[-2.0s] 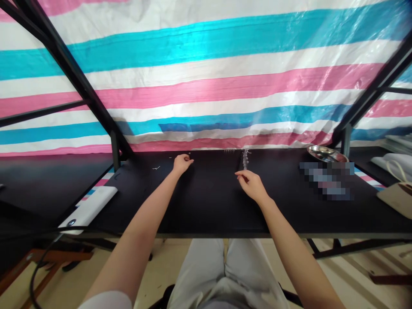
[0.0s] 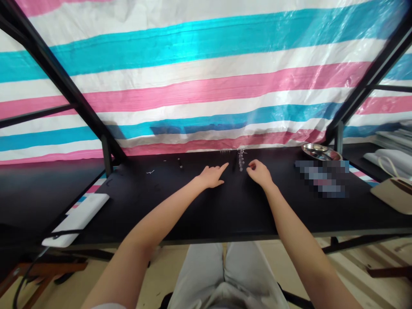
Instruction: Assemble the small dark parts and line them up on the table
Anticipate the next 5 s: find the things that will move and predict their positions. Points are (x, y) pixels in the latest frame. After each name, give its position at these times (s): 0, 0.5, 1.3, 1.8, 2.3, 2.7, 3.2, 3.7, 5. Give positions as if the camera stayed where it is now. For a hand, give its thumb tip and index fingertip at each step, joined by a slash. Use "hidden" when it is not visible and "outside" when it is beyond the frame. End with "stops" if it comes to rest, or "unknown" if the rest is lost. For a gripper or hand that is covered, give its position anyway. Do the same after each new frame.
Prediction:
small dark rod with metal ends: hidden hidden (219, 173) (221, 174) (221, 174) (218, 170) (216, 166) (219, 161) (222, 163)
left hand: (223, 182)/(228, 164) (232, 170)/(232, 170) (213, 174)/(212, 173) (215, 177)/(215, 174) (216, 178)/(218, 173) (211, 172)/(212, 169) (206, 169)/(206, 166) (212, 176)/(211, 160) unknown
right hand: (249, 169)/(249, 167) (241, 172)/(243, 171) (230, 179)/(230, 179) (229, 179)/(229, 179) (232, 177)/(232, 178) (229, 174)/(229, 173) (231, 172)/(226, 166) stops

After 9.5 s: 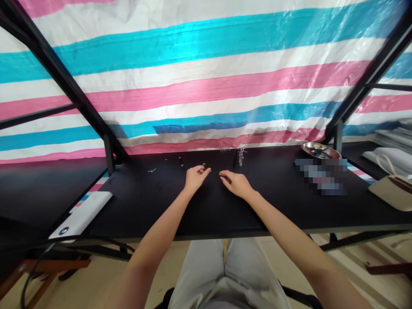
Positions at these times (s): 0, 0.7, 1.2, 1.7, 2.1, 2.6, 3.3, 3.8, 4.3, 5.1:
small dark rod with metal ends: (181, 161) (181, 161) (177, 163) (175, 164) (173, 165) (178, 160) stops
small dark rod with metal ends: (206, 167) (186, 161) stops
left hand: (210, 169)/(208, 171) (188, 166)/(185, 167) (189, 165)/(185, 165) (183, 168)/(180, 167) (173, 167)/(169, 165) (180, 165)/(178, 165) (184, 177)/(179, 175) (232, 170)/(235, 157) (230, 163)/(230, 162) (215, 173)/(215, 172)
right hand: (223, 179)/(219, 174) (224, 179)/(219, 174) (225, 178)/(220, 175) (226, 177)/(221, 174) (226, 176)/(222, 173) (226, 176)/(222, 174) (235, 171)/(235, 172) (241, 167)/(244, 167) (241, 165)/(242, 166) (231, 176)/(232, 177)

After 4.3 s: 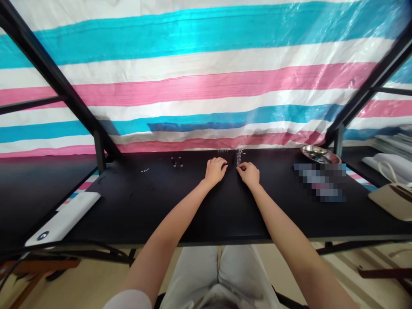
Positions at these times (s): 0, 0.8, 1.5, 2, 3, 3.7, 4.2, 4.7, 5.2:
small dark rod with metal ends: hidden (216, 174) (213, 172) (217, 174) (213, 174) (190, 163) (187, 161) stops
left hand: (227, 166)/(227, 165) (211, 176)/(211, 175) (207, 172)/(206, 169) (212, 176)/(211, 175) (219, 181)/(217, 182) (192, 167)/(191, 168) (189, 166)/(188, 167) (195, 173)/(192, 173) (232, 170)/(233, 156)
right hand: (239, 167)/(240, 168) (228, 179)/(229, 181) (226, 177)/(223, 177) (226, 175)/(224, 174) (221, 173)/(220, 183) (218, 176)/(217, 181) (219, 174)/(218, 181) (234, 167)/(234, 170) (238, 166)/(242, 166)

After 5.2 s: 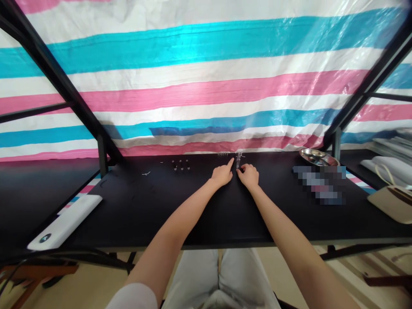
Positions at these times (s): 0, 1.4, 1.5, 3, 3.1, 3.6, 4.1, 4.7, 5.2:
small dark rod with metal ends: hidden (222, 171) (222, 171) (196, 166) stops
left hand: (231, 173)/(233, 159) (219, 169)/(218, 171) (219, 168)/(218, 171) (197, 170)/(196, 171) (196, 170)/(195, 171) (197, 169)/(195, 170) (197, 170)/(194, 171) (214, 176)/(213, 178) (228, 176)/(228, 167)
right hand: (238, 169)/(241, 169) (229, 174)/(229, 175) (228, 173)/(229, 175) (220, 178)/(215, 173) (220, 178)/(214, 173) (220, 178)/(214, 173) (223, 176)/(218, 173) (236, 170)/(240, 171) (235, 165)/(239, 165)

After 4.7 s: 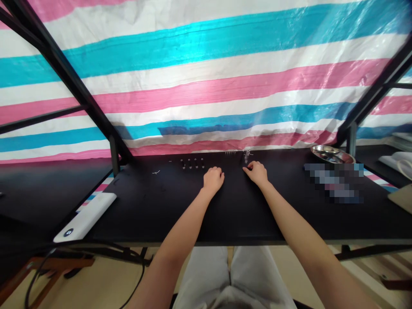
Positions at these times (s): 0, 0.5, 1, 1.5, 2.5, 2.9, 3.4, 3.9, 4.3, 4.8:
small dark rod with metal ends: hidden hidden hidden (240, 159) (239, 159) (239, 159) (239, 159) (240, 162) (229, 166) (225, 168)
left hand: (223, 174)/(222, 176) (236, 173)/(236, 165) (242, 166)/(243, 153) (237, 162)/(238, 160) (238, 157)/(240, 154) (239, 159)/(241, 156) (239, 159)/(240, 157) (241, 163)/(243, 160) (230, 166)/(230, 164) (224, 168)/(222, 166)
right hand: (245, 168)/(248, 168) (243, 163)/(247, 162) (243, 162)/(247, 162) (244, 162)/(246, 163) (242, 163)/(244, 163) (240, 162)/(242, 163) (241, 162)/(241, 162) (240, 166)/(239, 166) (228, 171)/(231, 172) (228, 171)/(227, 170)

